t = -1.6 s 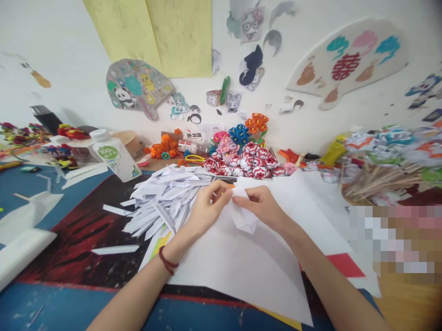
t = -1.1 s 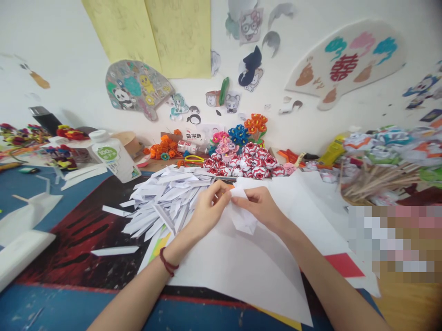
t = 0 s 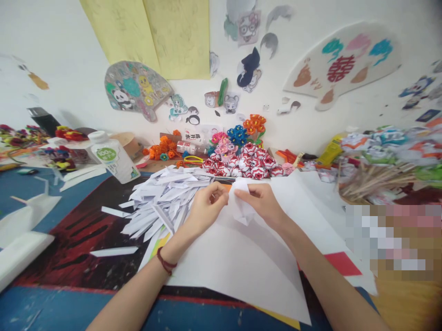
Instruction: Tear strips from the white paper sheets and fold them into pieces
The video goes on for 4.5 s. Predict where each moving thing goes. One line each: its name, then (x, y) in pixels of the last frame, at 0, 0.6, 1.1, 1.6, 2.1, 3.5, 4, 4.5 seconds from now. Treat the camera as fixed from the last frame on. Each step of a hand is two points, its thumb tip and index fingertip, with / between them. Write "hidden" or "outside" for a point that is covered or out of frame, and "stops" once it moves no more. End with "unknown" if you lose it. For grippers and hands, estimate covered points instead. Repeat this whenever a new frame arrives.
folded white paper piece: (241, 201) (241, 201) (233, 176) (225, 179) (230, 179) (238, 180) stops
left hand: (227, 195)/(228, 199) (229, 192)/(227, 193) (222, 184)/(217, 187) (235, 197)/(231, 195) (228, 200)/(231, 200) (230, 194)/(227, 176) (231, 194)/(224, 199) (233, 195)/(223, 201)
right hand: (235, 191)/(236, 200) (232, 197)/(233, 204) (244, 183)/(241, 186) (236, 188)/(236, 197) (239, 188)/(241, 197) (235, 197)/(234, 198) stops

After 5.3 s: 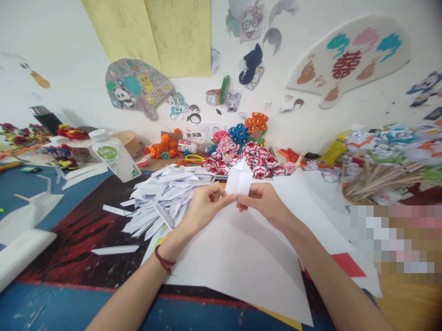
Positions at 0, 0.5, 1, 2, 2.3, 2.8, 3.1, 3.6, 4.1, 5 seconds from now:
folded white paper piece: (239, 179) (241, 177) (243, 179) (244, 178) (242, 177) (243, 179) (239, 187) (240, 192) (239, 192) (239, 210)
left hand: (235, 195)/(225, 203) (234, 193)/(229, 200) (233, 194)/(228, 199) (241, 200)/(239, 208) (241, 199)/(237, 207) (234, 193)/(231, 203) (229, 192)/(227, 201) (225, 190)/(225, 195) (228, 196)/(226, 199) (226, 208)/(229, 206)
right hand: (236, 197)/(235, 199) (239, 196)/(237, 198) (237, 196)/(237, 198) (241, 192)/(242, 200) (239, 191)/(240, 199) (236, 193)/(239, 200) (239, 189)/(239, 198) (245, 187)/(242, 191) (249, 186)/(250, 190) (248, 211)/(246, 208)

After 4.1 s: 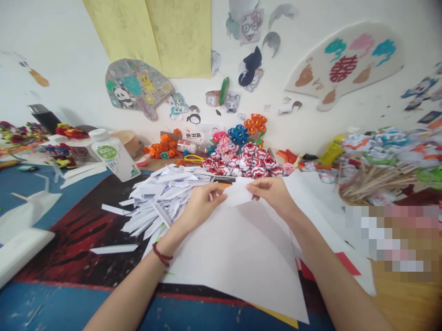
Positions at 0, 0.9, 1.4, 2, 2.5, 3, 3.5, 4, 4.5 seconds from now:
folded white paper piece: (238, 192) (237, 210) (237, 210) (236, 211) stops
left hand: (227, 196)/(225, 199) (225, 208)/(227, 207) (224, 207)/(230, 205) (225, 207)/(232, 206) (230, 213)/(230, 212) (229, 215)/(228, 216) (227, 216)/(228, 216) (220, 214)/(231, 205) (222, 215)/(227, 216)
right hand: (248, 186)/(249, 191) (247, 211)/(245, 208) (245, 210)/(243, 207) (244, 207)/(238, 205) (245, 208)/(239, 206) (243, 210)/(242, 212) (245, 212)/(241, 214) (244, 213)/(240, 213) (249, 212)/(246, 212)

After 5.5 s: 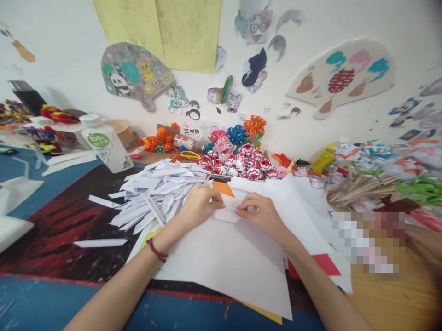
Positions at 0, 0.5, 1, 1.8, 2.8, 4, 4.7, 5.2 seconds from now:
folded white paper piece: (228, 212) (234, 191) (238, 197) (234, 205) (233, 210) (232, 213) stops
left hand: (223, 203)/(222, 204) (237, 202)/(232, 211) (239, 211)/(233, 221) (225, 210)/(213, 214) (224, 205)/(228, 209) (226, 213)/(228, 213) (225, 217)/(225, 217) (227, 212)/(222, 216)
right hand: (237, 211)/(236, 212) (238, 201)/(237, 204) (245, 197)/(244, 203) (244, 203)/(244, 205) (242, 207)/(237, 209) (238, 214)/(236, 210) (240, 213)/(239, 217) (244, 212)/(240, 212)

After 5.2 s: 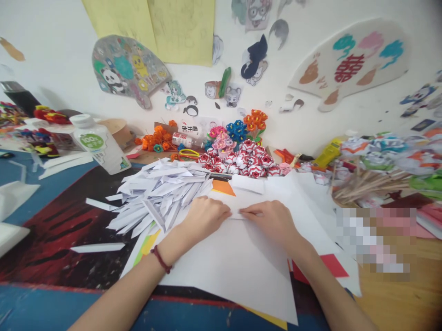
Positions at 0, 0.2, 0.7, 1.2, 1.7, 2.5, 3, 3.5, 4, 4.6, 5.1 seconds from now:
folded white paper piece: (235, 214) (235, 212) (235, 209) (235, 210) (236, 208) (236, 207) (246, 192) (241, 185) stops
left hand: (228, 212)/(222, 216) (230, 213)/(229, 212) (225, 213)/(224, 215) (225, 218)/(221, 220) (229, 215)/(227, 216) (231, 213)/(226, 215) (214, 193)/(217, 191) (211, 191)/(220, 175) (235, 223)/(235, 221) stops
right hand: (246, 212)/(241, 212) (242, 212)/(240, 211) (243, 210)/(243, 214) (243, 215)/(244, 216) (238, 214)/(239, 216) (255, 210)/(241, 212) (264, 195)/(255, 192) (246, 187)/(247, 180) (251, 189)/(251, 184) (255, 185)/(253, 188) (253, 187)/(253, 191)

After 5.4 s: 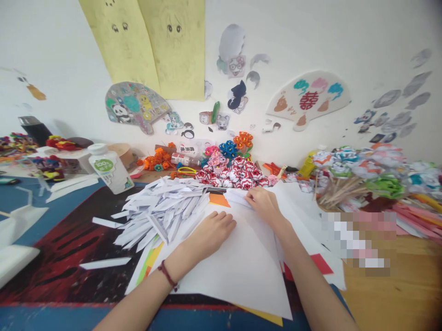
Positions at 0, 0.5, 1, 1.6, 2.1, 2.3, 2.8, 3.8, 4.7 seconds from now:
folded white paper piece: (238, 200) (239, 200) (226, 198) (216, 200) (215, 199) (217, 200) (222, 211) (222, 209) (220, 221)
folded white paper piece: (238, 194) (238, 194) (219, 190) (215, 205) (213, 205) (214, 209) (220, 203) (222, 201) (219, 208)
left hand: (230, 230)/(231, 231) (230, 230)/(232, 230) (222, 206)/(221, 194) (224, 202)/(221, 196) (225, 204)/(215, 193) (224, 201)/(221, 197) (233, 210)/(230, 215) (231, 210)/(228, 215) (226, 203)/(226, 203)
right hand: (247, 196)/(248, 200) (247, 196)/(247, 198) (236, 197)/(234, 201) (221, 208)/(223, 213) (223, 207)/(226, 214) (225, 205)/(221, 210) (226, 203)/(227, 204) (228, 201)/(229, 204) (228, 202)/(231, 209)

